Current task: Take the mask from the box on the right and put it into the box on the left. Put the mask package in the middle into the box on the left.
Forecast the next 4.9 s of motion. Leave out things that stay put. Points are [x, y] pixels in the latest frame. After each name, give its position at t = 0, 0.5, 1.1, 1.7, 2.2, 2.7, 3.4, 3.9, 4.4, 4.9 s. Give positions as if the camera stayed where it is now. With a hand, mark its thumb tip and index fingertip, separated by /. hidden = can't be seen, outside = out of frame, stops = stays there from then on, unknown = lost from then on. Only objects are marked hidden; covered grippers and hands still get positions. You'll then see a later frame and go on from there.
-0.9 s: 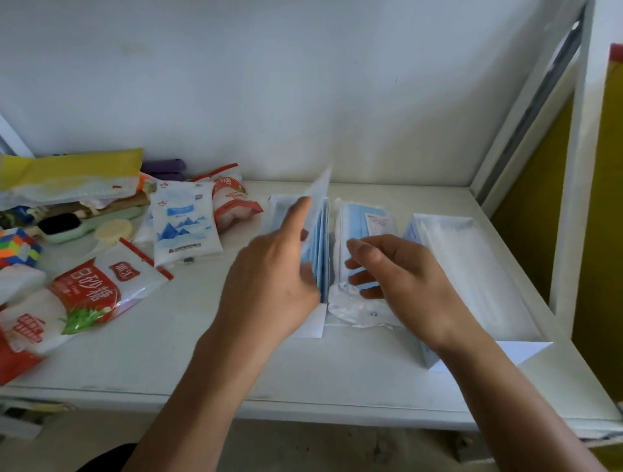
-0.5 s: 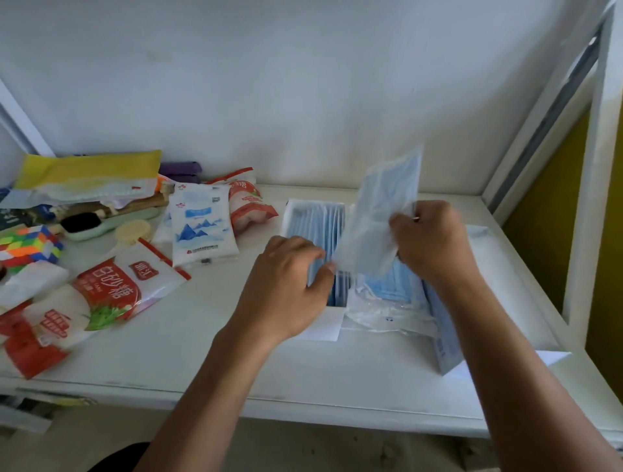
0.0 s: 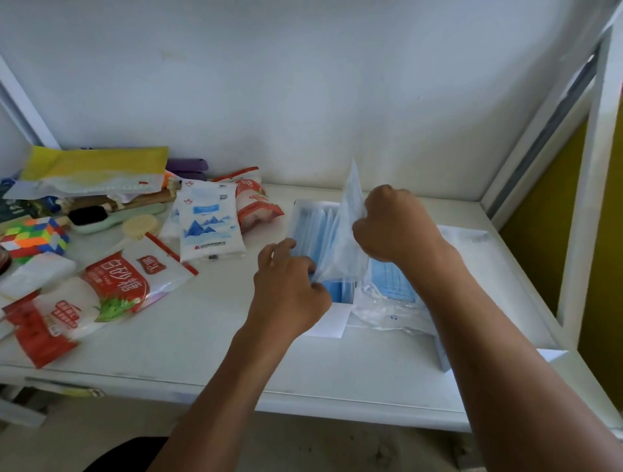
white box of blue masks: [321, 263] [321, 263] [321, 263] [313, 265] [311, 265] [360, 279] [428, 294] stops
pale blue box of white masks: [492, 292] [492, 292] [492, 292] [492, 292] [492, 292] [492, 292] [510, 309] [481, 281] [526, 289] [526, 289]
labelled pack of blue masks: [393, 277] [393, 277] [393, 277] [381, 261] [382, 262] [479, 216] [398, 238] [368, 240] [384, 216] [428, 214]
plastic pack of blue masks: hidden hidden hidden hidden hidden [397, 228] [388, 246] [383, 257] [372, 241] [358, 223]
left hand: [322, 279]/[313, 267] [313, 267]/[308, 272] [313, 260]/[307, 260] [280, 263]/[281, 238] [275, 266]/[281, 241] [334, 262]/[338, 254] [369, 239]/[367, 241] [335, 241]/[353, 244] [353, 224]/[351, 223] [330, 236]/[340, 240]
right hand: [370, 223]/[376, 226] [358, 233]/[360, 233] [333, 246]/[342, 247] [376, 267]/[405, 273] [357, 284]/[375, 280] [440, 236]/[441, 232] [512, 276]/[523, 263] [500, 268]/[489, 247] [458, 222]/[448, 224] [397, 245]/[389, 236]

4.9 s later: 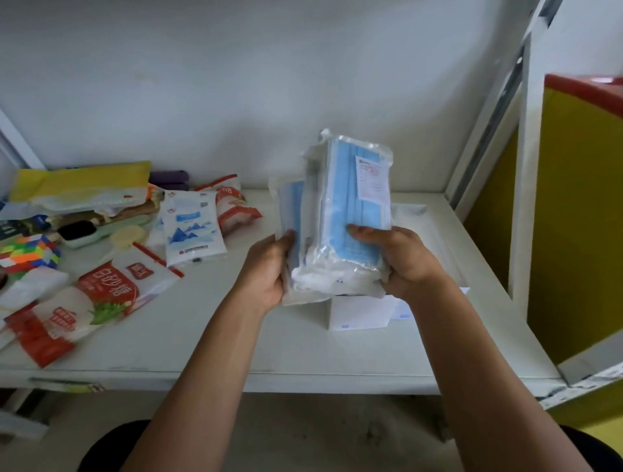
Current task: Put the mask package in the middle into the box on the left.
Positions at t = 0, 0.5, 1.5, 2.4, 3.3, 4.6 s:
labelled pack of blue masks: [354, 206] [404, 202] [424, 194] [314, 228] [297, 256] [300, 250]
plastic pack of blue masks: [316, 219] [364, 212] [244, 261] [295, 290] hidden hidden
thin pack of blue masks: [290, 234] [290, 273] [299, 268] hidden hidden hidden
left hand: [297, 233]/[308, 235] [273, 263]/[275, 270] [233, 245]/[232, 234] [299, 230]/[299, 225] [278, 252]/[286, 252] [277, 255]/[279, 249]
right hand: [348, 235]/[346, 228] [391, 222]/[396, 211] [401, 219]/[416, 197] [319, 248]/[330, 239] [435, 266]/[429, 260] [422, 262]/[421, 258]

